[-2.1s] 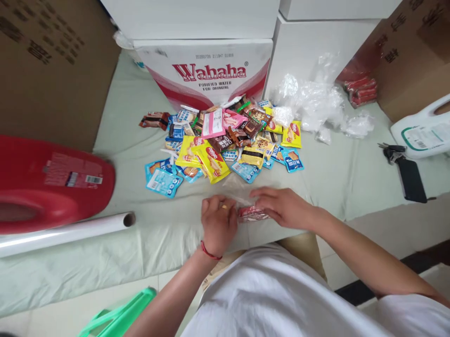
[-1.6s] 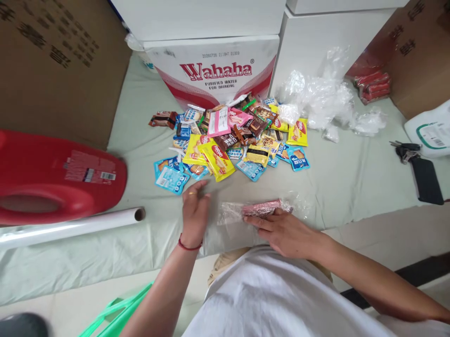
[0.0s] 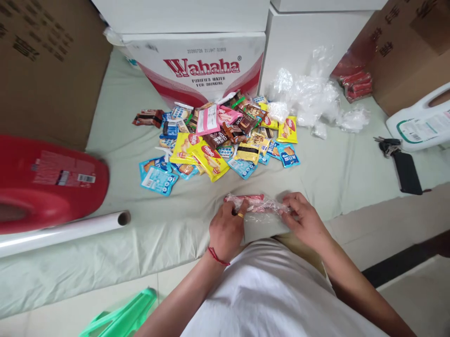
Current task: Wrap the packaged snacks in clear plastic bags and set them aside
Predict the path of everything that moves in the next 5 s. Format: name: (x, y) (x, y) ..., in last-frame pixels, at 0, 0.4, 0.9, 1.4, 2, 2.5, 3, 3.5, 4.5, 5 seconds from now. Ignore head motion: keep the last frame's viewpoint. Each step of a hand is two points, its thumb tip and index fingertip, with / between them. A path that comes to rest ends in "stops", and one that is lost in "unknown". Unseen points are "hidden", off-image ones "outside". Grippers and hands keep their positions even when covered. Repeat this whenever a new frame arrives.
red snack packet: (247, 201) (240, 199) (242, 194) (253, 183) (276, 178) (346, 160) (363, 75) (357, 75) stops
clear plastic wrap: (267, 207) (239, 200) (248, 194) (258, 182) (276, 174) (344, 156) (360, 72) (359, 67) stops
clear plastic wrap: (320, 131) (320, 131) (320, 131) (320, 131) (320, 131) (320, 131) (320, 131) (319, 130) (251, 171) (253, 187)
left hand: (237, 213)/(246, 201) (239, 213)/(245, 199) (252, 224)/(258, 201) (243, 192)/(253, 186) (263, 187)/(266, 181) (246, 178)/(249, 178) (248, 182)/(254, 182) (241, 183)/(235, 191) (241, 170)/(234, 169) (247, 175)/(240, 174)
right hand: (282, 211)/(280, 212) (251, 204)/(248, 203) (252, 234)/(243, 219) (284, 215)/(276, 214) (267, 189)/(264, 178) (344, 161)/(343, 162) (378, 53)/(375, 61) (320, 126)/(326, 125) (262, 177)/(264, 173) (270, 172)/(262, 180)

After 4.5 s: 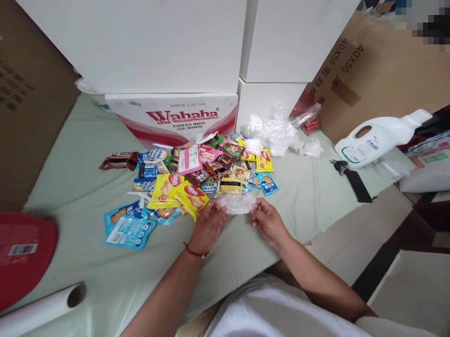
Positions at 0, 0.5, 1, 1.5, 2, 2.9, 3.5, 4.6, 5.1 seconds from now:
clear plastic wrap: (236, 203) (240, 220) (239, 219) (246, 206) (240, 210) (243, 228) (241, 226) (238, 214) (243, 218)
left hand: (227, 206)/(220, 205) (234, 210)/(226, 208) (237, 212)/(230, 210) (240, 220)/(236, 213) (224, 206)/(222, 211) (235, 212)/(232, 217) (234, 217)/(231, 212) (224, 204)/(221, 209) (233, 208)/(227, 212)
right hand: (248, 210)/(249, 205) (254, 205)/(248, 212) (245, 223)/(246, 225) (244, 213)/(251, 218) (250, 215)/(256, 218) (256, 219)/(261, 219) (247, 206)/(247, 205) (250, 210)/(253, 213) (251, 216)/(252, 203)

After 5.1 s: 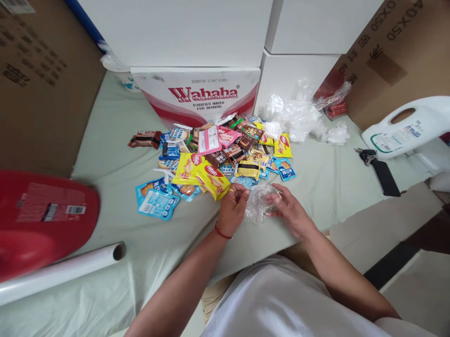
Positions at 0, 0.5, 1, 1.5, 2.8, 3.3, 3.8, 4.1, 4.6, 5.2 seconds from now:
clear plastic wrap: (260, 201) (270, 193) (265, 193) (267, 195) (273, 208) (259, 203) (256, 204) (264, 202) (269, 200) (252, 198)
left hand: (253, 189)/(246, 193) (240, 184)/(239, 186) (276, 221)/(260, 202) (251, 195)/(246, 188) (246, 187)/(240, 191) (249, 191)/(242, 193) (244, 185)/(239, 196) (238, 182)/(235, 191) (230, 178)/(230, 189) (235, 181)/(241, 189)
right hand: (271, 198)/(270, 187) (280, 190)/(283, 190) (270, 187)/(273, 188) (273, 189)/(277, 189) (307, 220)/(307, 218) (270, 197)/(273, 187) (275, 210)/(269, 208) (294, 216)/(286, 213) (319, 208)/(312, 201) (270, 199)/(264, 197)

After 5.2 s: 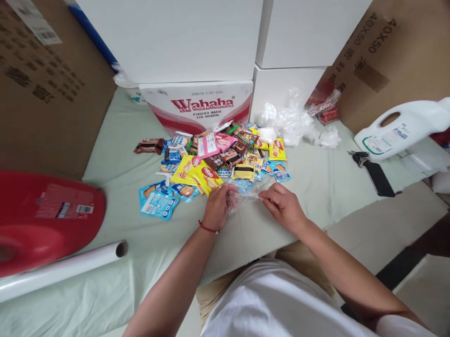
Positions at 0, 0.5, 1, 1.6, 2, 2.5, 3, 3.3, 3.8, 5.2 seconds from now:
clear plastic wrap: (246, 197) (264, 211) (254, 219) (267, 219) (263, 229) (262, 222) (268, 222) (270, 222) (270, 222) (264, 222)
yellow Nabati wafer packet: (207, 178) (207, 178) (207, 178) (207, 178) (207, 178) (207, 178) (207, 178) (207, 178) (207, 178) (258, 138)
left hand: (231, 181)/(237, 189) (233, 182)/(236, 190) (219, 200)/(207, 192) (249, 209)/(249, 199) (249, 223)/(252, 206) (242, 218)/(239, 197) (247, 223)/(243, 200) unknown
right hand: (264, 197)/(258, 196) (277, 243)/(271, 242) (258, 265)/(251, 261) (253, 283)/(258, 279) (269, 210)/(268, 193) (282, 204)/(281, 188) (285, 179)/(287, 185) (283, 184)/(285, 189) (285, 182)/(288, 183) (252, 146)/(263, 139)

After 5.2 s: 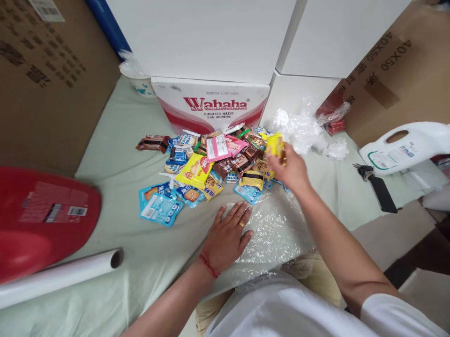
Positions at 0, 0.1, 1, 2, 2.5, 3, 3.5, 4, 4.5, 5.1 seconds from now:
clear plastic wrap: (273, 234) (274, 235) (275, 234) (265, 242) (265, 241) (269, 238) (262, 236) (264, 230) (261, 229) (258, 223)
yellow Nabati wafer packet: (274, 146) (289, 148) (313, 165) (263, 233) (263, 233) (268, 230) stops
yellow Nabati wafer packet: (285, 158) (285, 158) (315, 172) hidden hidden hidden hidden hidden hidden hidden
left hand: (251, 231)/(252, 210) (251, 231)/(252, 210) (249, 228)/(252, 210) (243, 222)/(248, 205) (242, 222)/(248, 205) (237, 219)/(243, 202) (241, 266)/(252, 253) (230, 268)/(237, 267) (244, 275)/(254, 270) (225, 265)/(231, 259)
right hand: (266, 153)/(275, 146) (285, 145)/(291, 157) (308, 174)/(312, 168) (269, 250)/(262, 219) (269, 243)/(259, 220) (302, 237)/(296, 224) (307, 261)/(298, 255) (304, 233)/(296, 233) (295, 218)/(292, 220) (294, 216)/(293, 217)

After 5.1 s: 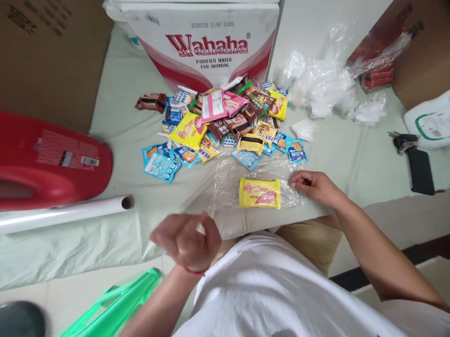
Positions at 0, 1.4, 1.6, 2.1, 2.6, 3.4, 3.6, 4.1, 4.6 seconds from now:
clear plastic wrap: (253, 189) (248, 200) (250, 201) (255, 201) (280, 195) (280, 199) (278, 199) (265, 183) (264, 188)
yellow Nabati wafer packet: (260, 194) (258, 196) (258, 196) (256, 198) (259, 193) (261, 194) (262, 194) (265, 182) (261, 188)
left hand: (208, 219)/(208, 213) (184, 180)/(190, 171) (232, 191)/(210, 160) (232, 195)/(223, 201) (263, 206)/(268, 190) (266, 208)/(269, 187) (267, 206)/(271, 188) (258, 202)/(261, 192) (271, 220)/(273, 187)
right hand: (291, 186)/(292, 187) (259, 228)/(255, 218) (259, 231)/(262, 222) (261, 228)/(265, 223) (300, 224)/(304, 230) (289, 198)/(294, 199) (284, 191)/(292, 199) (256, 200)/(258, 184) (254, 229)/(252, 205)

